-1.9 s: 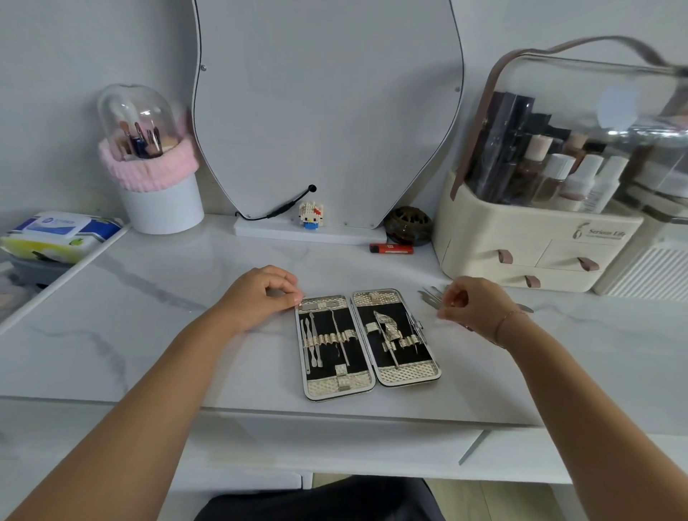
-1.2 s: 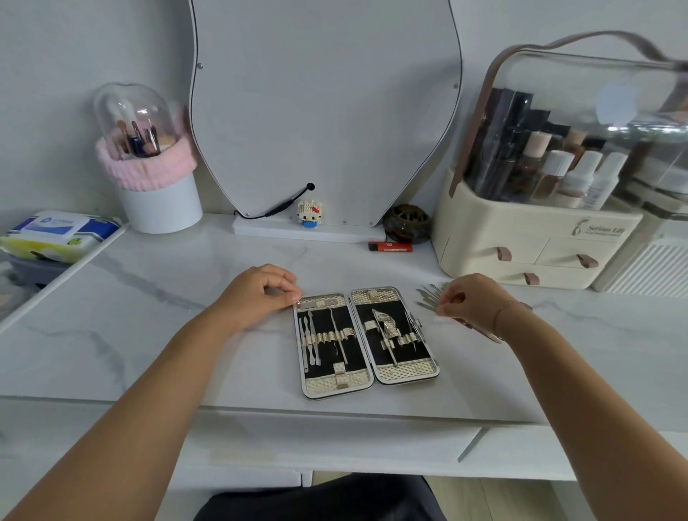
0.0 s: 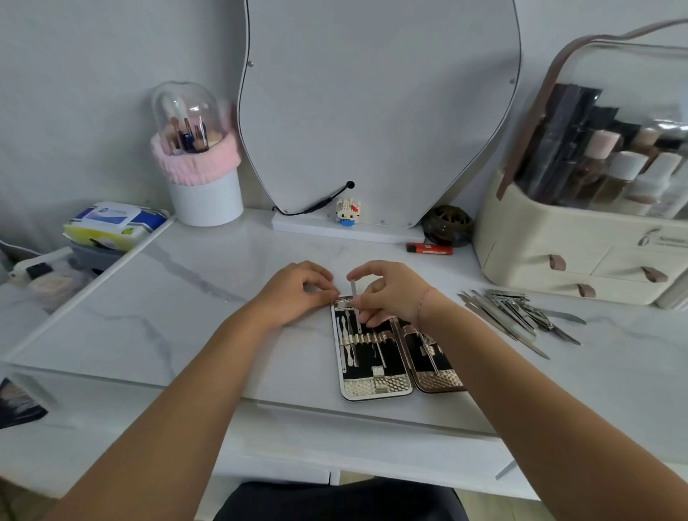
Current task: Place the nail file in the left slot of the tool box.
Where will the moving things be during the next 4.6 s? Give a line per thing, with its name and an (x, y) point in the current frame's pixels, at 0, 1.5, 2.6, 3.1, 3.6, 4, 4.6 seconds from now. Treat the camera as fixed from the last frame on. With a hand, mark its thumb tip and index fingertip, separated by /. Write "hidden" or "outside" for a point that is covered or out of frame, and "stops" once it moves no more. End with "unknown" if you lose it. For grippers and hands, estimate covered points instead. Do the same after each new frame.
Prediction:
flat steel cuticle pusher: (356, 305) (356, 330) (358, 341) stops
slim steel manicure stick: hidden hidden hidden (482, 314) (466, 305) (381, 299) (365, 306)
right hand: (352, 303)/(347, 281) (363, 295)/(347, 303) (439, 294)/(440, 292) (493, 315)/(497, 320) (466, 304)/(467, 297) (382, 300)/(369, 269) (362, 290)/(359, 279)

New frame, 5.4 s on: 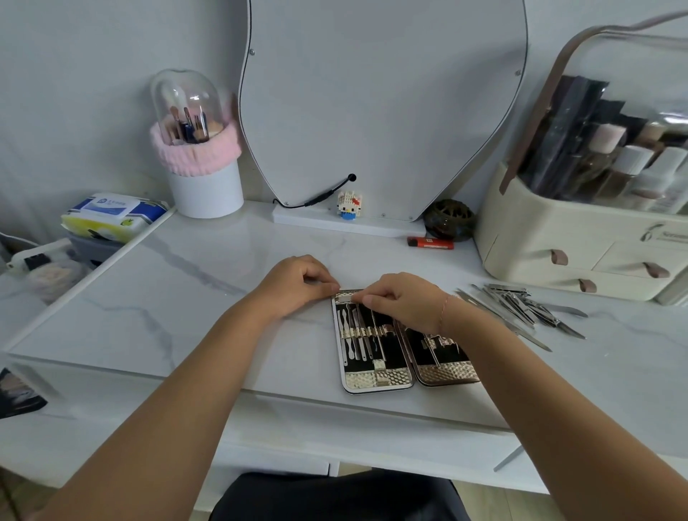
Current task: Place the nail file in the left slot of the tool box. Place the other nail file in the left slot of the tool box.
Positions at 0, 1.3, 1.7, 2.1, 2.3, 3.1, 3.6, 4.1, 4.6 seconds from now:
thin steel needle pick: hidden (480, 309) (473, 316) (472, 314) (475, 306) (444, 304) (441, 317) (442, 317) (443, 331)
right hand: (361, 294)/(353, 297) (489, 310)/(492, 311) (476, 318)/(489, 323) (480, 315)/(494, 326) (485, 311)/(496, 325) (445, 318)/(437, 277) (441, 302)/(436, 289) (442, 298)/(436, 285) (436, 300)/(428, 304)

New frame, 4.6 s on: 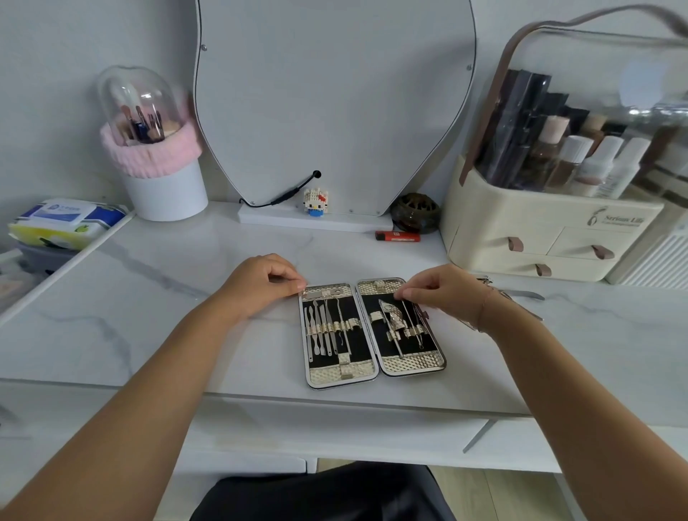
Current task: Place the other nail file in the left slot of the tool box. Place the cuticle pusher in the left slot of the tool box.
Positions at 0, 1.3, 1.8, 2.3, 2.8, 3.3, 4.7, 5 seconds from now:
steel tweezers-like tool: hidden (459, 290) (458, 289) (445, 280) (339, 302) (336, 304) (337, 323) (339, 325)
right hand: (401, 292)/(394, 296) (488, 298)/(487, 292) (453, 281)/(456, 280) (427, 253)/(426, 265) (327, 280)/(329, 277) (323, 273)/(333, 274) (329, 278)/(339, 296) (335, 277)/(332, 288)

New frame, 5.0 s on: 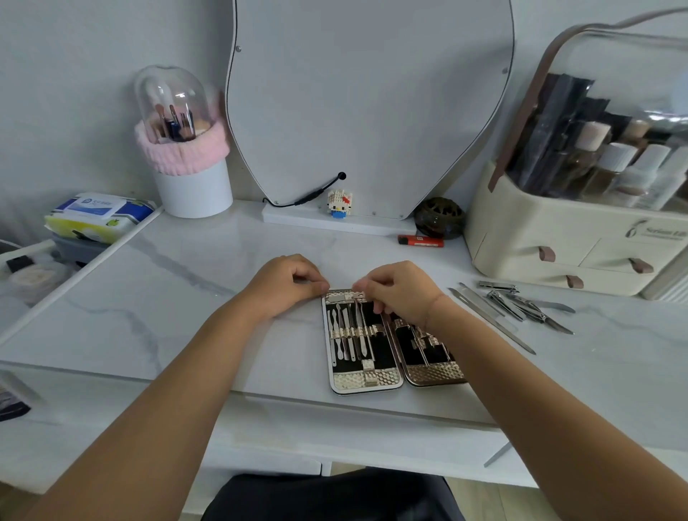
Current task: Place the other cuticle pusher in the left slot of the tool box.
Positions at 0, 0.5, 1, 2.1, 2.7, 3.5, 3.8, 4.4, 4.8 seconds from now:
flat steel cuticle knife: (479, 327) (479, 327) (475, 326) (508, 377) (507, 425) (368, 302) (369, 309) (370, 327) (372, 335)
right hand: (359, 281)/(355, 291) (487, 312)/(490, 311) (468, 323)/(475, 323) (511, 380)/(506, 381) (508, 421)/(510, 419) (369, 276)/(369, 270) (365, 280)/(363, 278) (359, 290)/(361, 297) (373, 300)/(370, 309)

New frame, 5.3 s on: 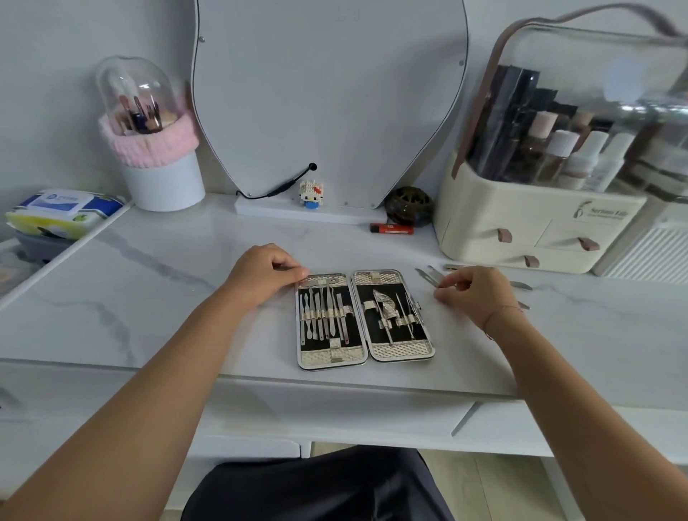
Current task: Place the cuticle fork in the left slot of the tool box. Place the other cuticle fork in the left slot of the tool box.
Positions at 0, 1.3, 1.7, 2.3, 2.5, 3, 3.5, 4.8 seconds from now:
long pointed nail file: (449, 293) (446, 300) (447, 302) (351, 265) (348, 267) (346, 284) (349, 307) (352, 322)
right hand: (437, 291)/(439, 287) (440, 295)/(445, 301) (440, 299)/(440, 295) (347, 255)/(348, 227) (347, 258)/(343, 237) (342, 262)/(334, 251) (337, 266)/(330, 267) (355, 261)/(352, 259)

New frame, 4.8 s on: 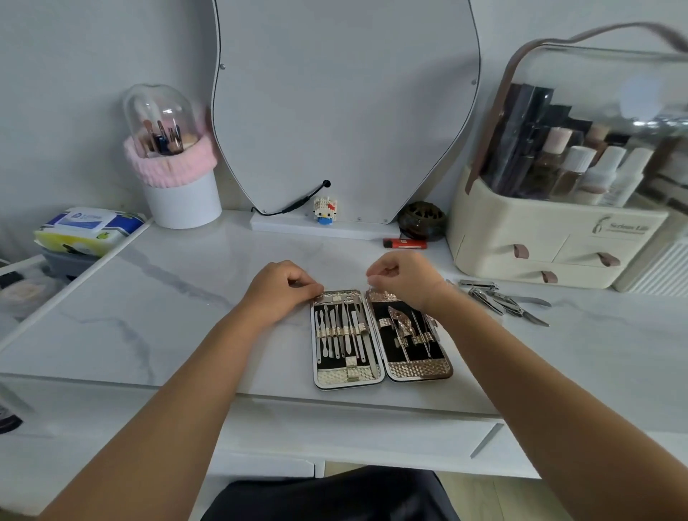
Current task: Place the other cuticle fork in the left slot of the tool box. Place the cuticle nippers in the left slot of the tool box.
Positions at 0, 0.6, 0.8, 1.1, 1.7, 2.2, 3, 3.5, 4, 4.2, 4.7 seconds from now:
thin steel loop pick: (468, 293) (468, 295) (467, 296) (469, 297) (450, 311) (444, 317) (424, 302) (421, 315) (427, 330) (427, 336) (427, 336)
right hand: (369, 278)/(366, 276) (474, 306)/(481, 303) (473, 306)/(480, 307) (476, 310)/(491, 321) (459, 320)/(466, 317) (429, 307)/(439, 313) (419, 291)/(413, 280) (412, 292)/(409, 286) (419, 307)/(413, 304) (482, 280)/(479, 282) (465, 303)/(472, 303)

